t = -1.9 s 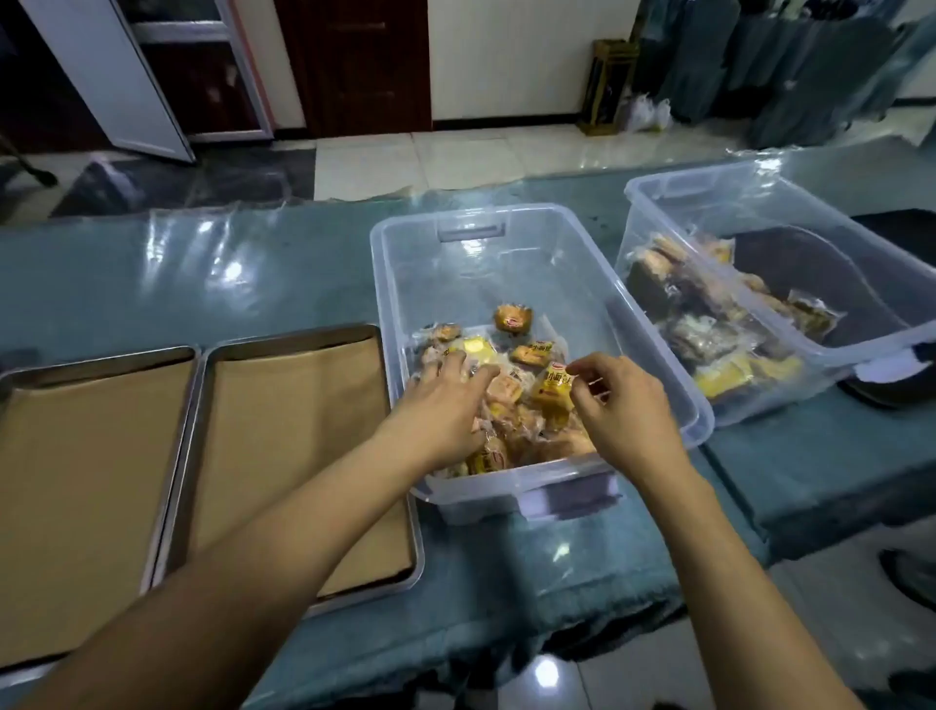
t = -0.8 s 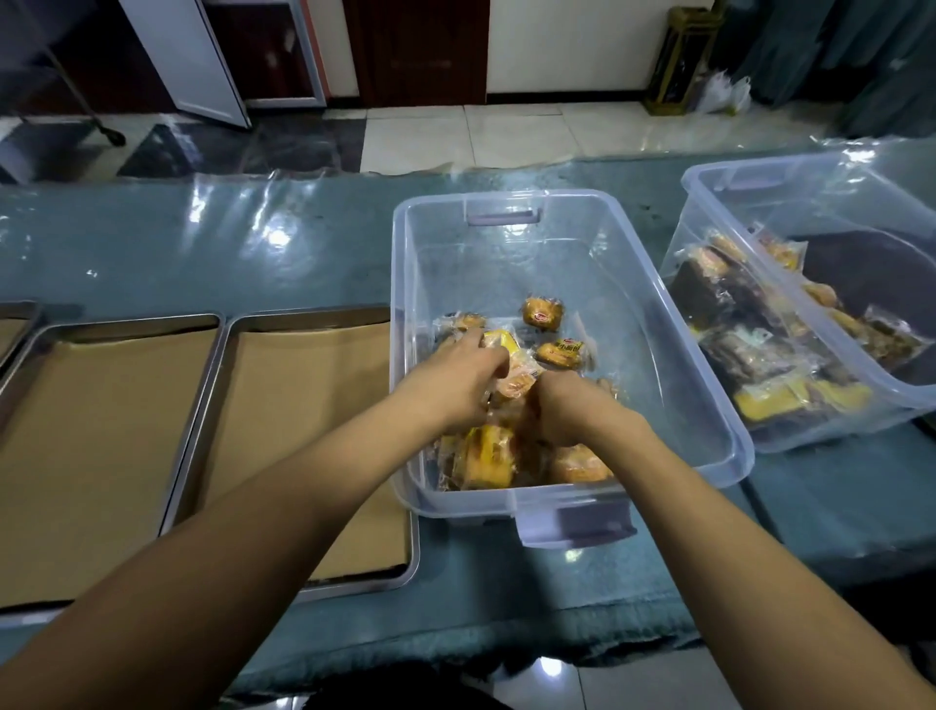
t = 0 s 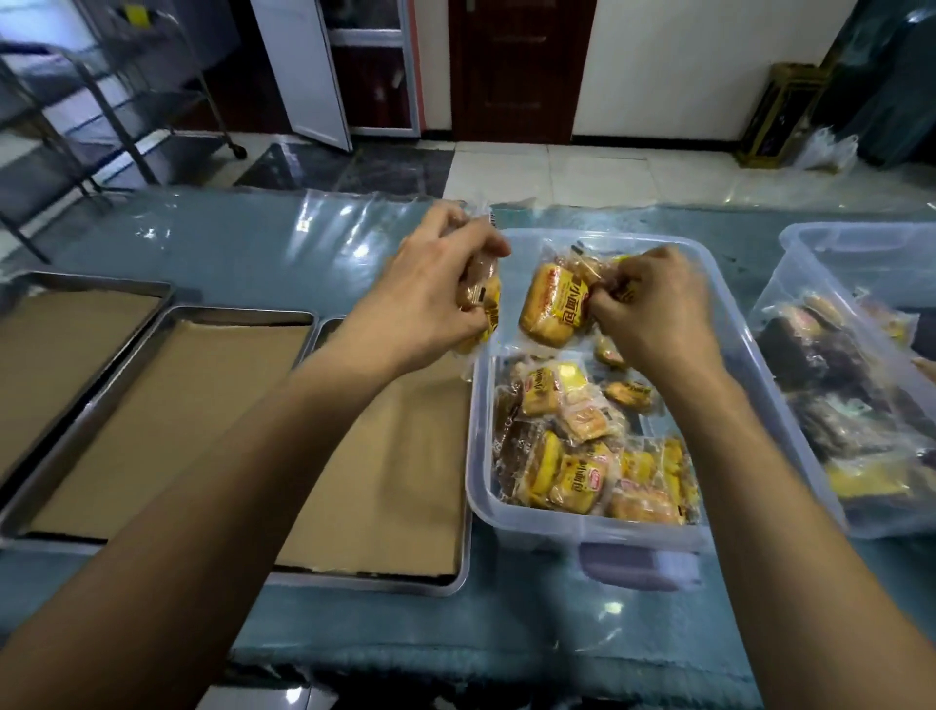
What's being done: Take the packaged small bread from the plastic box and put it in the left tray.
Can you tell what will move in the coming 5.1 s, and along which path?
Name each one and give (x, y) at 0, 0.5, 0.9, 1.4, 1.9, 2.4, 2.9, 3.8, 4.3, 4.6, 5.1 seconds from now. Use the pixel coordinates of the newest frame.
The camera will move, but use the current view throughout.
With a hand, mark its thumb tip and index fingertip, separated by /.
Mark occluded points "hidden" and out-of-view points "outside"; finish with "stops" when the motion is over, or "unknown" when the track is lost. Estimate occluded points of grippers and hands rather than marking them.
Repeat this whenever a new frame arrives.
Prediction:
bunch of packaged small breads: (480, 293) (141, 353) outside outside outside outside outside outside hidden hidden hidden
bunch of packaged small breads: (565, 297) (299, 321) (62, 391) outside outside outside outside outside hidden hidden hidden
left hand: (475, 314)/(496, 250) (237, 373)/(244, 315) (8, 445)/(14, 387) outside outside outside outside outside (157, 579)/(192, 569) (335, 548)/(366, 544) (508, 459)/(534, 449)
right hand: (595, 288)/(597, 295) (345, 308)/(350, 308) (123, 373)/(132, 369) outside outside outside outside outside (211, 620)/(237, 585) (397, 584)/(421, 549) (626, 447)/(635, 425)

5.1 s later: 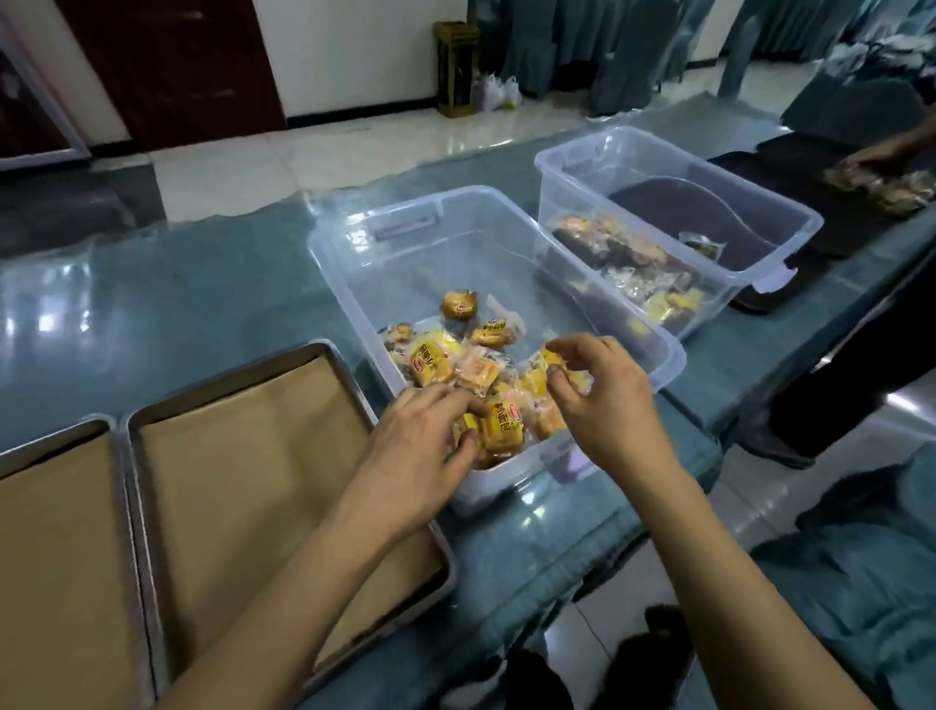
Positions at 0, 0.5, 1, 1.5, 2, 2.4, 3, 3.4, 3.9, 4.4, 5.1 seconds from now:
bunch of packaged small breads: (502, 427) (508, 427) (506, 440) (433, 402) (441, 413) (459, 392) (508, 440) (512, 444) (510, 410) (399, 295) outside
bunch of packaged small breads: hidden (545, 391) (538, 365) (490, 378) (519, 395) (533, 356) (525, 342) (517, 338) (514, 324) (472, 247) outside
left hand: (477, 431)/(491, 410) (496, 425)/(514, 381) (503, 439)/(502, 405) (432, 388)/(431, 341) (453, 407)/(442, 368) (450, 390)/(462, 369) (528, 448)/(500, 404) (539, 443)/(511, 407) (534, 409)/(523, 377) (449, 295)/(416, 274) outside
right hand: (552, 368)/(548, 348) (560, 408)/(543, 391) (559, 381)/(549, 358) (501, 383)/(466, 356) (523, 403)/(493, 384) (530, 359)/(519, 341) (529, 349)/(533, 327) (518, 346)/(523, 323) (519, 329)/(524, 310) (459, 266)/(478, 247) outside

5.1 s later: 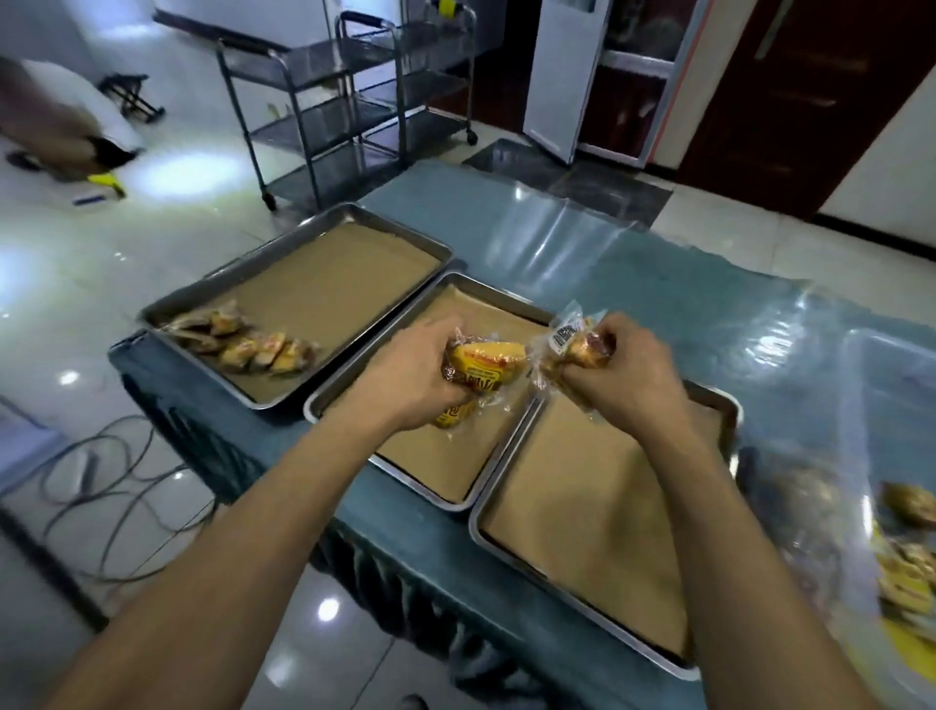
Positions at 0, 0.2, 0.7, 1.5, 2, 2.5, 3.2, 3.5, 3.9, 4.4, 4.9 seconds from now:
bunch of packaged small breads: (480, 369) (394, 369) (268, 328) (259, 334) (262, 321) (228, 325) stops
bunch of packaged small breads: (576, 348) (470, 336) (321, 283) (296, 330) (283, 341) (284, 352) stops
left hand: (479, 393)/(463, 360) (385, 385)/(365, 358) (253, 330)/(241, 307) (242, 333)/(239, 313) (244, 325)/(261, 311) (253, 289)/(273, 282) (370, 360)/(393, 362) (478, 487)/(500, 488) (699, 666)/(714, 661) outside outside
right hand: (546, 365)/(574, 349) (440, 353)/(468, 336) (304, 295)/(321, 279) (269, 328)/(300, 313) (258, 321)/(309, 315) (283, 304)/(303, 297) (404, 394)/(422, 386) (513, 542)/(534, 530) outside outside outside

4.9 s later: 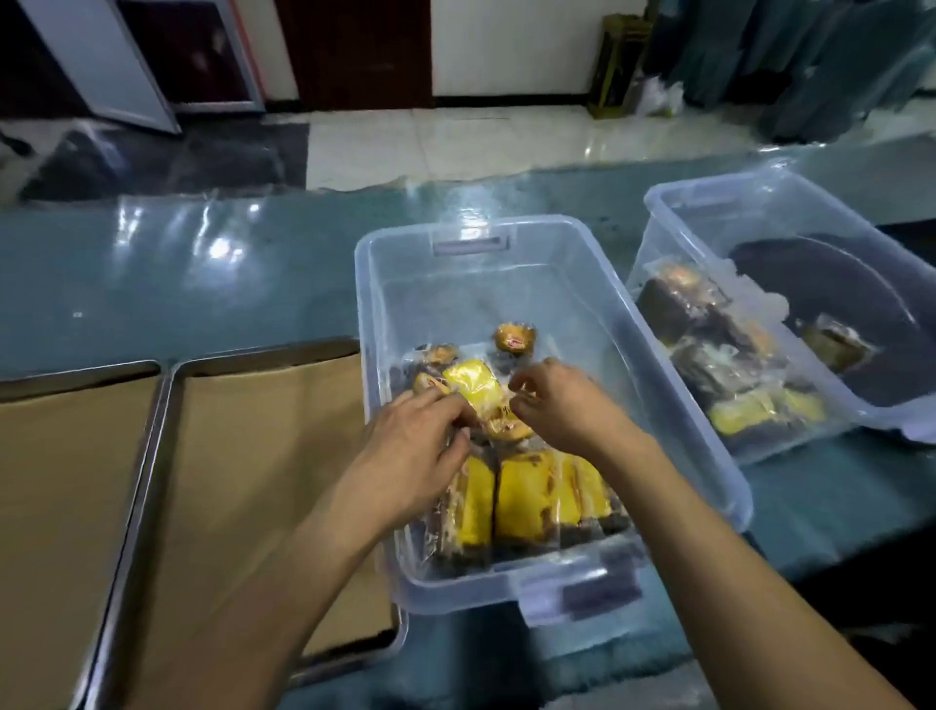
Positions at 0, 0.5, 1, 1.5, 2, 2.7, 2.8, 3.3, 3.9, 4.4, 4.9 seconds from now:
bunch of packaged small breads: (433, 373) (437, 372) (432, 377) (431, 366) (498, 430) (516, 397) (506, 384) (465, 313) (230, 395) outside outside
bunch of packaged small breads: (516, 344) (516, 344) (520, 357) (504, 352) (511, 350) (532, 320) (536, 309) (548, 262) (341, 328) outside outside
left hand: (471, 426)/(479, 418) (459, 383)/(467, 379) (444, 398)/(452, 354) (458, 357)/(449, 337) (502, 429)/(502, 388) (502, 395)/(506, 378) (497, 370)/(498, 355) (465, 335)/(457, 300) (205, 478)/(165, 419) outside outside
right hand: (510, 402)/(510, 388) (519, 412)/(506, 392) (517, 379)/(516, 370) (512, 347)/(512, 321) (516, 340)/(514, 323) (528, 315)/(536, 287) (529, 306)/(542, 278) (541, 263)/(562, 224) (313, 353)/(323, 303) outside outside

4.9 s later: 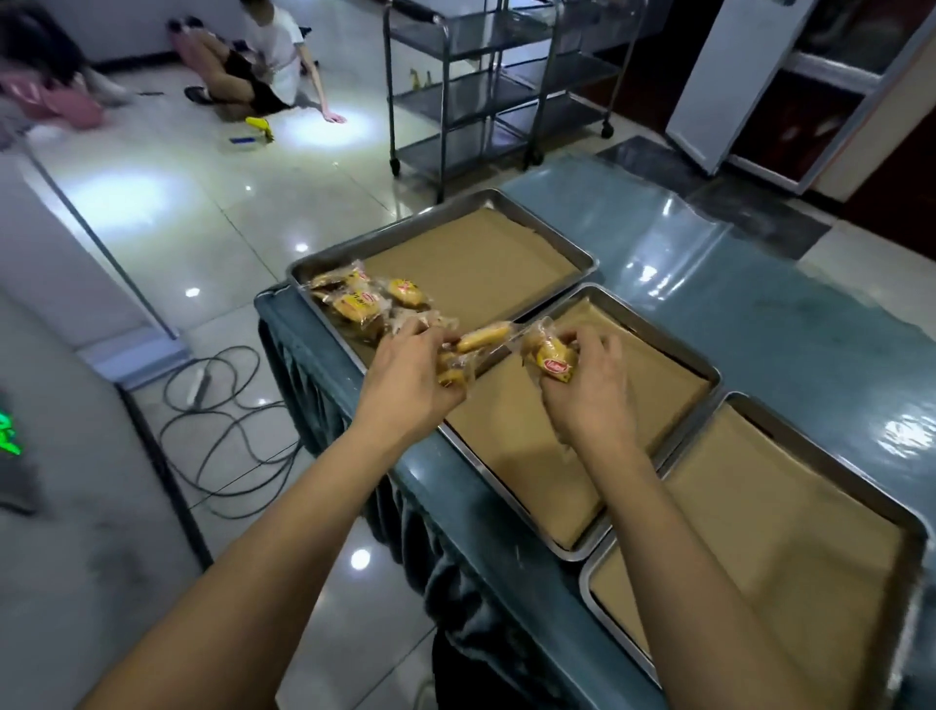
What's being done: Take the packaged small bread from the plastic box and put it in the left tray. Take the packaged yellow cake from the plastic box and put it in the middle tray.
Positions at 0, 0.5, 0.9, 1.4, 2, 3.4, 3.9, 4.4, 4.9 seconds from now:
bunch of packaged small breads: (471, 351) (415, 269) (405, 244) (394, 262) (395, 246) hidden hidden hidden hidden
bunch of packaged small breads: (551, 360) (470, 290) (444, 275) (417, 291) (412, 277) hidden hidden hidden hidden
left hand: (465, 376)/(457, 333) (411, 291)/(407, 257) (395, 256)/(401, 239) (380, 271)/(393, 252) (388, 256)/(397, 244) (639, 566)/(669, 571) outside outside outside
right hand: (525, 355)/(554, 335) (455, 291)/(477, 271) (436, 270)/(453, 260) (405, 278)/(440, 281) (404, 267)/(436, 272) (677, 620)/(706, 630) outside outside outside

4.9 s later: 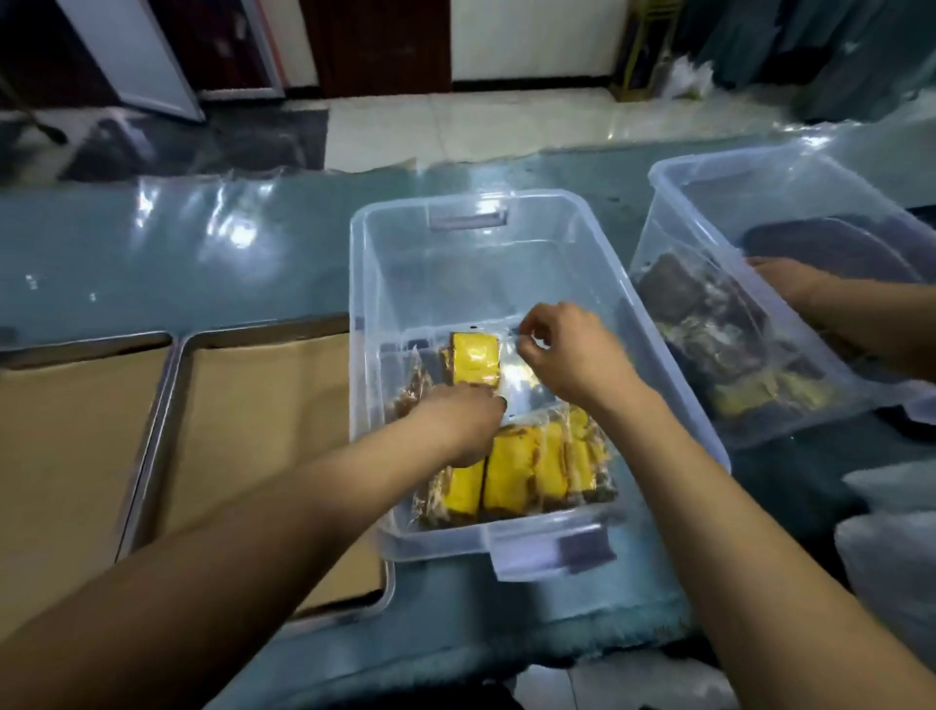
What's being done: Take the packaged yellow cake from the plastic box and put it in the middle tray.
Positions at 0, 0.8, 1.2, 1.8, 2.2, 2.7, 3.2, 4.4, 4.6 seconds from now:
packaged yellow cake: (464, 486) (467, 486) (460, 470) (459, 438) (458, 403) (448, 399) (457, 350) outside outside
bunch of packaged yellow cakes: (475, 359) (475, 376) (497, 344) (514, 439) (514, 401) (499, 440) (538, 336) outside outside
left hand: (482, 426)/(489, 415) (451, 443)/(458, 424) (443, 421)/(451, 406) (439, 401)/(440, 388) (440, 381)/(439, 362) (429, 377)/(428, 357) (435, 336)/(426, 304) outside outside
right hand: (523, 340)/(523, 336) (467, 387)/(474, 338) (489, 345)/(509, 314) (503, 449)/(511, 407) (525, 396)/(531, 382) (487, 455)/(501, 400) (529, 325)/(548, 305) outside outside

